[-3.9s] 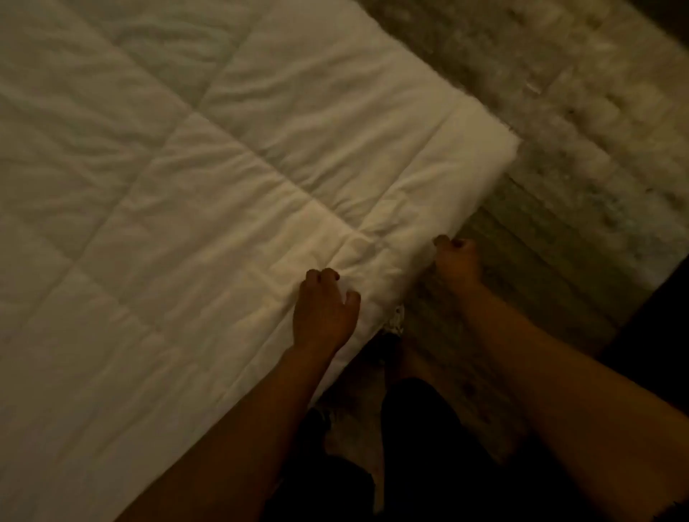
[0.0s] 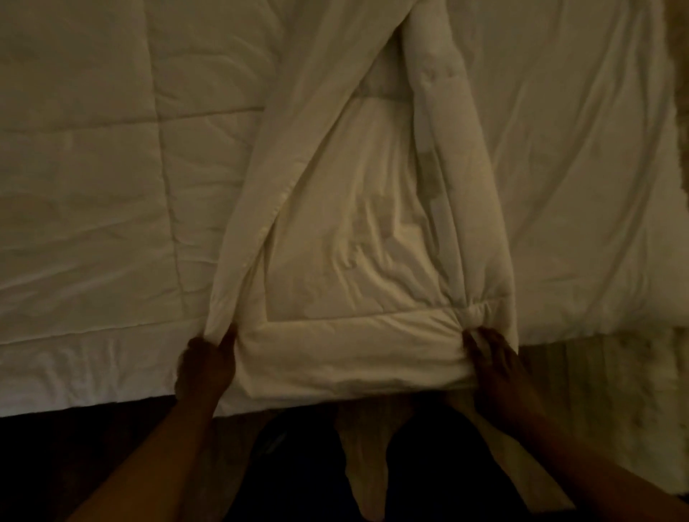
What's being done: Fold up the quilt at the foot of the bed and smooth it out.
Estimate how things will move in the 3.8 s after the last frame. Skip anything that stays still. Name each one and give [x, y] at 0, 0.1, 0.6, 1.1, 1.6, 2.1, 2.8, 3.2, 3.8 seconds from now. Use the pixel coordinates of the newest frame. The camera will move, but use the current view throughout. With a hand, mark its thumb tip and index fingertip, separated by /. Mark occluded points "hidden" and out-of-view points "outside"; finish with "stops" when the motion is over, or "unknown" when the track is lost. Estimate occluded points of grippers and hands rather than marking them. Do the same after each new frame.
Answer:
white quilt: [269, 205] [267, 205] [241, 182] [270, 139] [244, 116] [248, 131] [299, 94] [298, 90] [291, 160]
left hand: [235, 321]/[202, 345] [234, 323]/[190, 342] [281, 217]/[233, 189] [347, 109]/[308, 61] [243, 19]/outside [191, 55]/[165, 50] outside [258, 39]/outside [269, 228]/[228, 186]
right hand: [467, 382]/[469, 333] [460, 374]/[466, 329] [366, 246]/[368, 253] [341, 60]/[357, 70] outside [235, 6]/outside outside [422, 33]/outside [429, 191]/[445, 158]

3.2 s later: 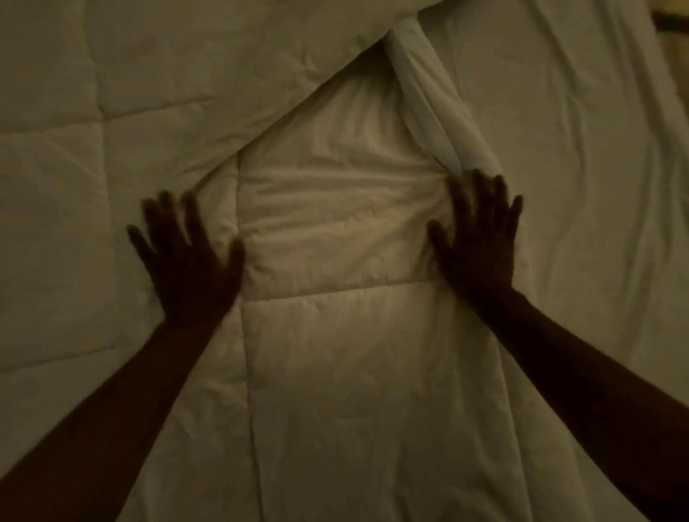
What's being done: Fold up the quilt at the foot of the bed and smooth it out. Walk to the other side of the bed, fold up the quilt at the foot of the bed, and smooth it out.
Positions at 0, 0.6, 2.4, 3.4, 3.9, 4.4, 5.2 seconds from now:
white quilt: [291, 248] [285, 344] outside stops
left hand: [237, 254]/[196, 218] [261, 478]/[208, 422] outside outside outside outside outside
right hand: [431, 232]/[455, 190] [458, 406]/[473, 362] outside unknown

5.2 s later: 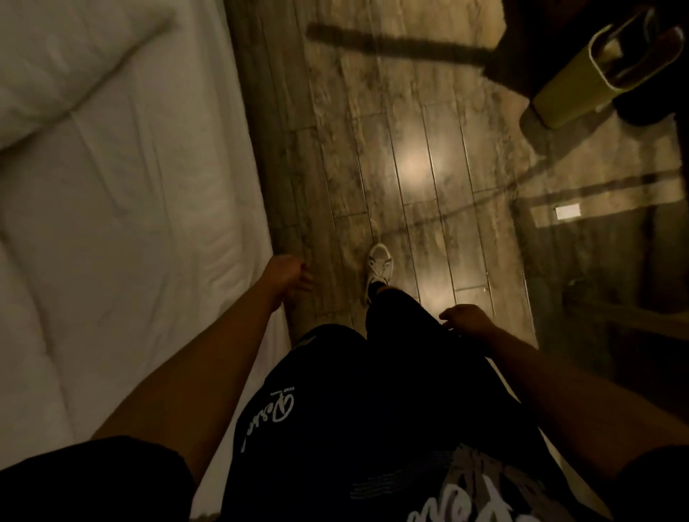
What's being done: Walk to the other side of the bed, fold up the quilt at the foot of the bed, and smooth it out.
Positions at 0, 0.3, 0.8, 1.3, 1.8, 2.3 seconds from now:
left hand: [304, 264]/[311, 271] [274, 244]/[278, 249] [235, 104]/[242, 116] outside outside outside
right hand: [444, 312]/[440, 318] [410, 172]/[407, 177] [362, 22]/[362, 33] outside outside outside

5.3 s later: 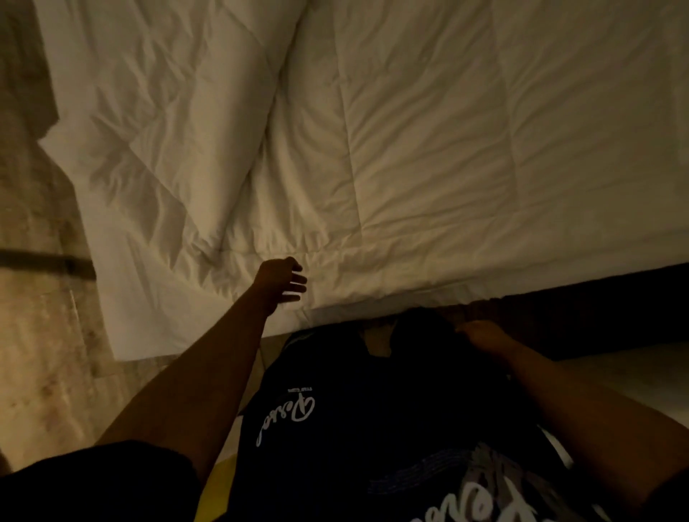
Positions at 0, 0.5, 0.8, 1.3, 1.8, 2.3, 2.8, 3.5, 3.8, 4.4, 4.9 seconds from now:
white quilt: [366, 140] [366, 140] [366, 140] [366, 140] [231, 126] [232, 118] [378, 99] [531, 109] [541, 117] [543, 125] [502, 118]
left hand: [299, 266]/[304, 274] [339, 297]/[343, 303] [331, 303]/[336, 305] [158, 233]/[152, 243] [146, 218]/[141, 225] [215, 211]/[192, 208] [348, 242]/[331, 235] [454, 318]/[444, 300] [489, 305]/[461, 280] [527, 290]/[525, 272] [490, 278]/[476, 261]
right hand: [457, 334]/[458, 333] [451, 235]/[452, 239] [412, 225]/[415, 232] [213, 197]/[216, 186] [127, 218]/[141, 185] [153, 197]/[159, 147] [309, 175]/[309, 177] [531, 253]/[514, 253] [578, 232]/[567, 233] [571, 184]/[562, 178] [548, 199]/[570, 169]

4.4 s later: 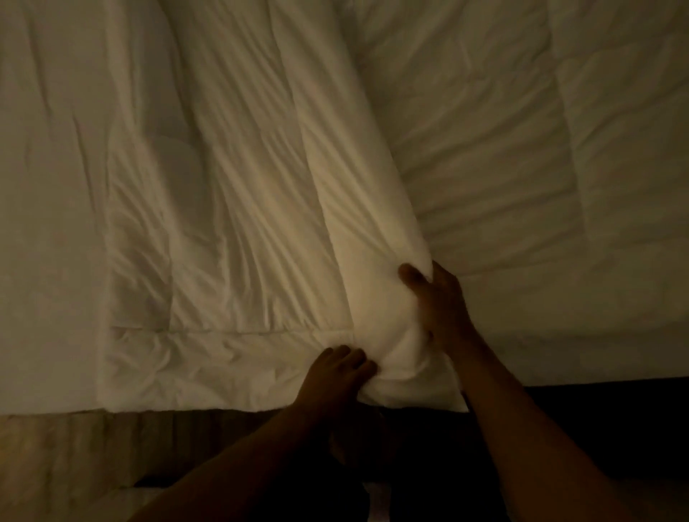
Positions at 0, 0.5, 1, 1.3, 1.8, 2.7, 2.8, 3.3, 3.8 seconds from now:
white quilt: [377, 194] [342, 184] [277, 213] [258, 207] [258, 153] [285, 69] [285, 53] [281, 50] [275, 56]
left hand: [366, 399]/[369, 373] [321, 376]/[312, 351] [123, 318]/[121, 345] [111, 354]/[130, 385] [151, 238]/[122, 216] [231, 82]/[205, 62] [230, 79]/[206, 62] [209, 68]/[181, 43] [208, 68]/[177, 44]
right hand: [403, 267]/[405, 258] [404, 280]/[429, 247] [233, 320]/[235, 278] [225, 329]/[221, 292] [247, 213]/[248, 183] outside/[344, 0] outside outside [295, 39]/[310, 11]

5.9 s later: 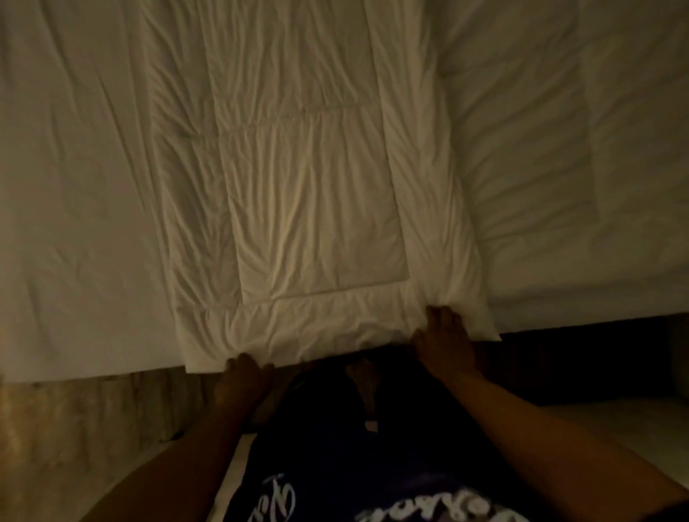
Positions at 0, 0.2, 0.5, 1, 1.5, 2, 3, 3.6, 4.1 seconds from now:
white quilt: [388, 172] [394, 179] [394, 86] [394, 86] [394, 86] outside [535, 66] [368, 100] [280, 152]
left hand: [270, 363]/[249, 364] [315, 331]/[299, 340] [363, 318]/[352, 330] [474, 295]/[457, 301] outside/[675, 243] outside [585, 195]/[571, 186] [396, 291]/[399, 268] [285, 333]/[290, 325]
right hand: [420, 336]/[433, 323] [426, 334]/[431, 336] [448, 343]/[449, 341] [558, 318]/[550, 322] outside outside outside/[681, 136] [418, 214]/[419, 187] [159, 313]/[167, 266]

